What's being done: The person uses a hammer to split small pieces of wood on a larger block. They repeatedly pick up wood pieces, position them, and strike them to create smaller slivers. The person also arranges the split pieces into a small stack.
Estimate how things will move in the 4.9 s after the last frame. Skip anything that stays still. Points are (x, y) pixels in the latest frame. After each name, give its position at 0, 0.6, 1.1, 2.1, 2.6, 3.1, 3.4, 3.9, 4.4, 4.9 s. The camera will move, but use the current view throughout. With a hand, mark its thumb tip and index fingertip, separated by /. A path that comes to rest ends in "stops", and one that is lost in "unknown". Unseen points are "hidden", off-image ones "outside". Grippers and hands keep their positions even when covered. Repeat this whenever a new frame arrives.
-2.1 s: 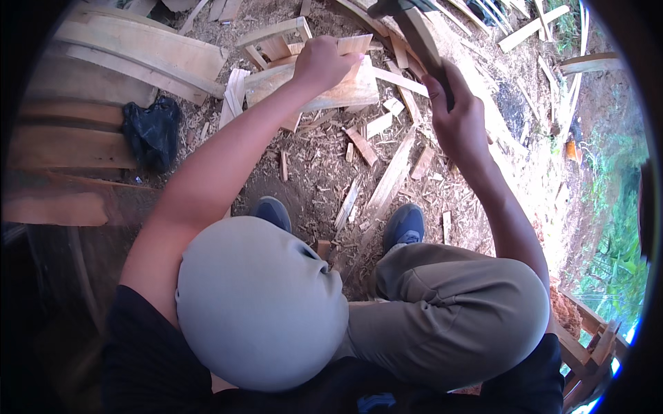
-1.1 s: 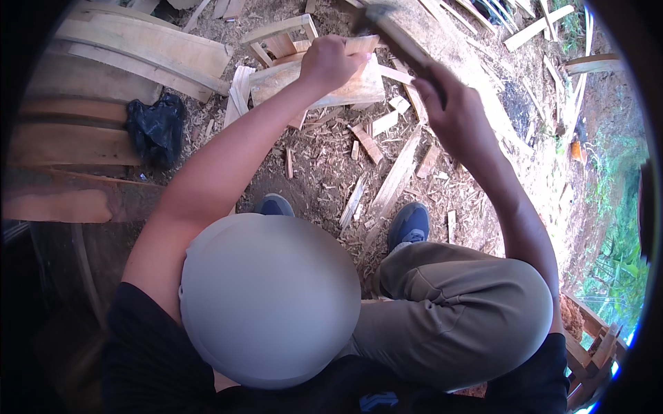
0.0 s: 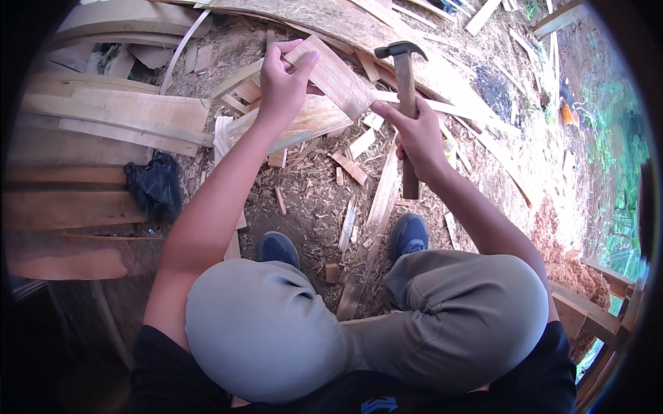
claw hammer with wooden handle: (406, 95) (433, 89) (411, 69) (371, 79) (409, 45) (379, 66) (374, 64) (359, 80) (359, 79) (356, 54)
small thin wooden board: (331, 77) (359, 82) (367, 97) (320, 84) (319, 81) (322, 80) (320, 83) (323, 85) (322, 83) (324, 78)
left hand: (319, 54)/(302, 46) (326, 81)/(310, 80) (371, 104)/(374, 93) (329, 90)/(321, 78) (336, 88)/(329, 91) (336, 89)/(326, 91) (334, 88)/(323, 97) (338, 90)/(333, 91) (335, 88)/(324, 98) (334, 88)/(328, 92)
right hand: (378, 104)/(395, 108) (393, 95)/(417, 87) (382, 101)/(398, 80) (383, 103)/(385, 83) (407, 74)/(414, 57) (395, 97)/(397, 75) (390, 100)/(396, 77) (380, 105)/(378, 79) (381, 116)/(382, 94) (371, 97)/(376, 72)

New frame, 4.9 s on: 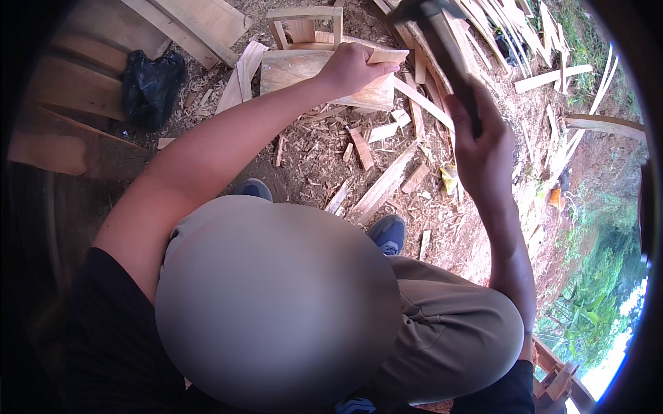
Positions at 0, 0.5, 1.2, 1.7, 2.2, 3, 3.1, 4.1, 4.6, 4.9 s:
claw hammer with wooden handle: (451, 58) (452, 49) (430, 75) (492, 69) (455, 94) (404, 102) (395, 108) (392, 92) (392, 84) (391, 85)
small thin wooden board: (385, 57) (388, 56) (389, 71) (390, 68) (361, 62) (350, 79) stops
left hand: (390, 71)/(380, 71) (396, 70)/(372, 74) (401, 80)/(373, 84) (393, 75)/(387, 72) (371, 75)/(355, 41) (350, 90)/(346, 55) (350, 92)/(347, 55) (349, 99)/(345, 54) stops
right hand: (446, 100)/(455, 81) (453, 90)/(465, 67) (446, 116)/(452, 91) (488, 98)/(495, 86) (452, 111)/(449, 108) (402, 128)/(410, 116) (398, 131)/(406, 119) (397, 110)/(403, 100) (396, 105)/(402, 100) (395, 103)/(399, 98)

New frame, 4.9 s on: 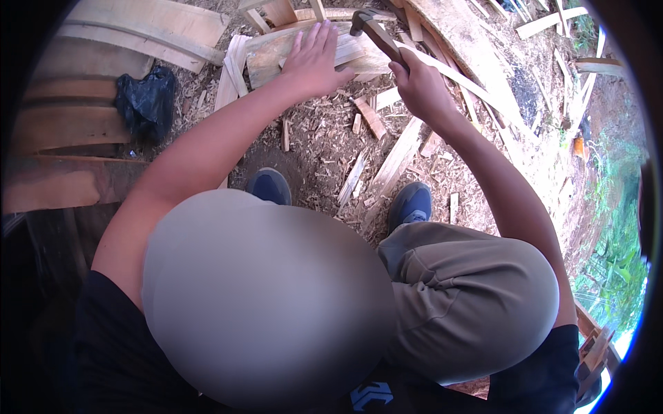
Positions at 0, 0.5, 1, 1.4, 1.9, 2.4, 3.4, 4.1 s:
claw hammer with wooden handle: (385, 45) (385, 47) (390, 55) (397, 68) (404, 68) (499, 28) (475, 20) (435, 13)
small thin wooden board: (344, 49) hidden hidden hidden (345, 52) (374, 18) (366, 18) (367, 23)
right hand: (394, 62)/(398, 57) (395, 68)/(398, 63) (400, 82)/(404, 67) (407, 91)/(411, 76) (411, 92)/(415, 83) (478, 49)/(473, 45) (464, 63)/(470, 46) (440, 67)/(447, 41)

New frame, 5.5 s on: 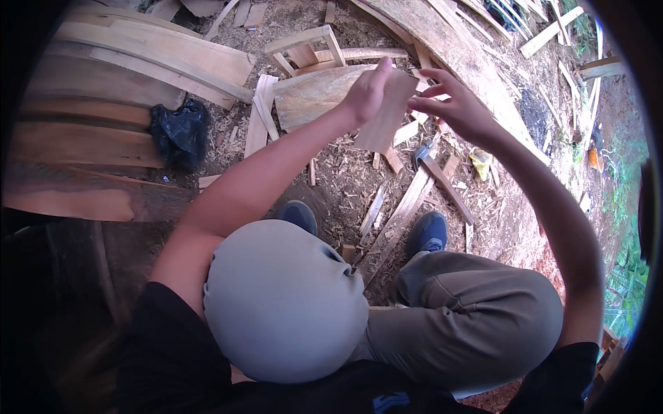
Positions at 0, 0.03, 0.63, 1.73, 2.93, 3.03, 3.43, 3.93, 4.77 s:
claw hammer with wooden handle: (442, 181) (442, 181) (442, 181) (442, 181) (442, 181) (442, 181) (442, 181) (442, 171) (404, 39)
small thin wooden board: (386, 111) (392, 110) (385, 109) (413, 134) (432, 110) (452, 118) (459, 141) stops
small square wooden frame: (305, 51) (305, 51) (312, 49) (338, 88) (430, 109) (451, 119) (452, 132) stops
small thin wooden board: (304, 56) (304, 56) (304, 56) (343, 77) (377, 84) (365, 82) (324, 82) (328, 64) (352, 76)
left hand: (386, 56)/(408, 82) (387, 54)/(411, 82) (305, 48)/(303, 26) (344, 101)/(329, 75) (379, 113)/(364, 87) (381, 110)/(355, 81) (325, 69)/(322, 71) (337, 71)/(332, 64) (356, 82)/(350, 71)
right hand: (410, 100)/(422, 76) (408, 96)/(418, 77) (401, 97)/(402, 103) (426, 111)/(422, 117) (424, 128)/(455, 113) (446, 136)/(477, 121) (457, 163)/(466, 164) (453, 193)/(457, 189) (446, 84)/(450, 64)

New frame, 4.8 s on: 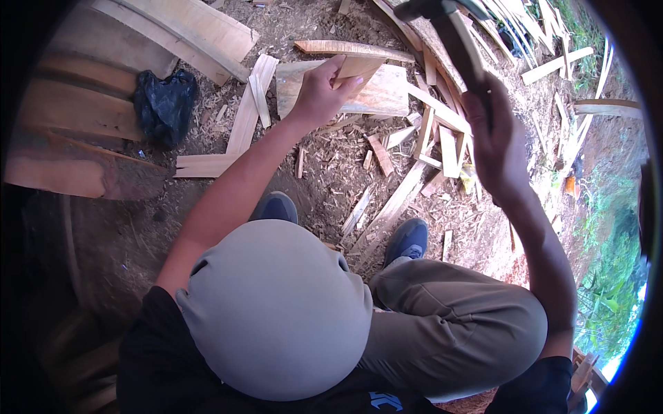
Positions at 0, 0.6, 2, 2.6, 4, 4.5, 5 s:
claw hammer with wooden handle: (461, 52) (441, 90) (447, 79) (444, 69) (455, 82) (447, 69) (435, 65)
small thin wooden board: (357, 71) (371, 83) (372, 63) (372, 64) (374, 67) (372, 61) (372, 60)
left hand: (362, 78)/(357, 65) (374, 88)/(373, 81) (385, 68)/(384, 60) (388, 68)/(385, 63) (387, 74)/(383, 68) (385, 71)/(380, 63) (384, 71)/(379, 65)
right hand: (465, 99)/(469, 80) (446, 116)/(453, 104) (456, 111)/(461, 95) (453, 105)/(457, 87) (455, 114)/(459, 97) (451, 107)/(457, 89) (447, 102)/(451, 81)

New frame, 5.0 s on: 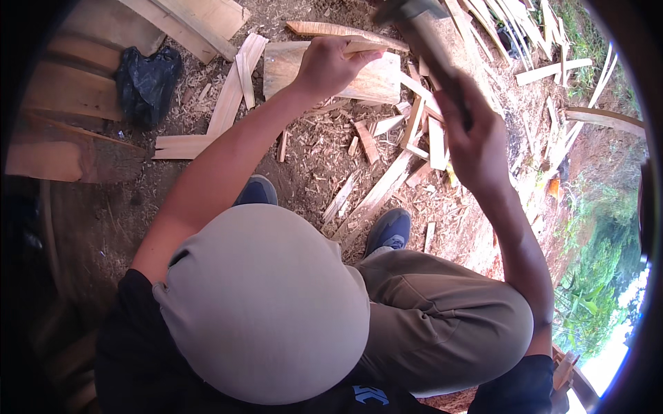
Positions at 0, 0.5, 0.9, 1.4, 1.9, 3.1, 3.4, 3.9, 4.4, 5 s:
claw hammer with wooden handle: (435, 54) (422, 61) (416, 65) (411, 63) (433, 74) (452, 91) (438, 92) (428, 98) (457, 84) (443, 94)
small thin wooden board: (365, 47) (363, 47) (362, 52) (360, 51) (361, 52) (396, 111) (398, 115) (397, 118) (406, 109) (395, 119)
left hand: (377, 58)/(371, 52) (377, 58)/(370, 48) (368, 62)/(358, 53) (369, 62)/(359, 55) (369, 62)/(363, 53) (394, 105)/(415, 103) (390, 104)/(412, 104) (385, 109)/(410, 111) (381, 92)/(419, 93) (372, 104)/(408, 110)
right hand: (442, 94)/(448, 73) (431, 96)/(433, 80) (429, 97)/(431, 76) (431, 90)/(430, 69) (444, 99)/(447, 82) (425, 126)/(424, 126) (423, 125)/(423, 126) (422, 132)/(421, 131) (436, 101)/(432, 110) (413, 122)/(416, 118)

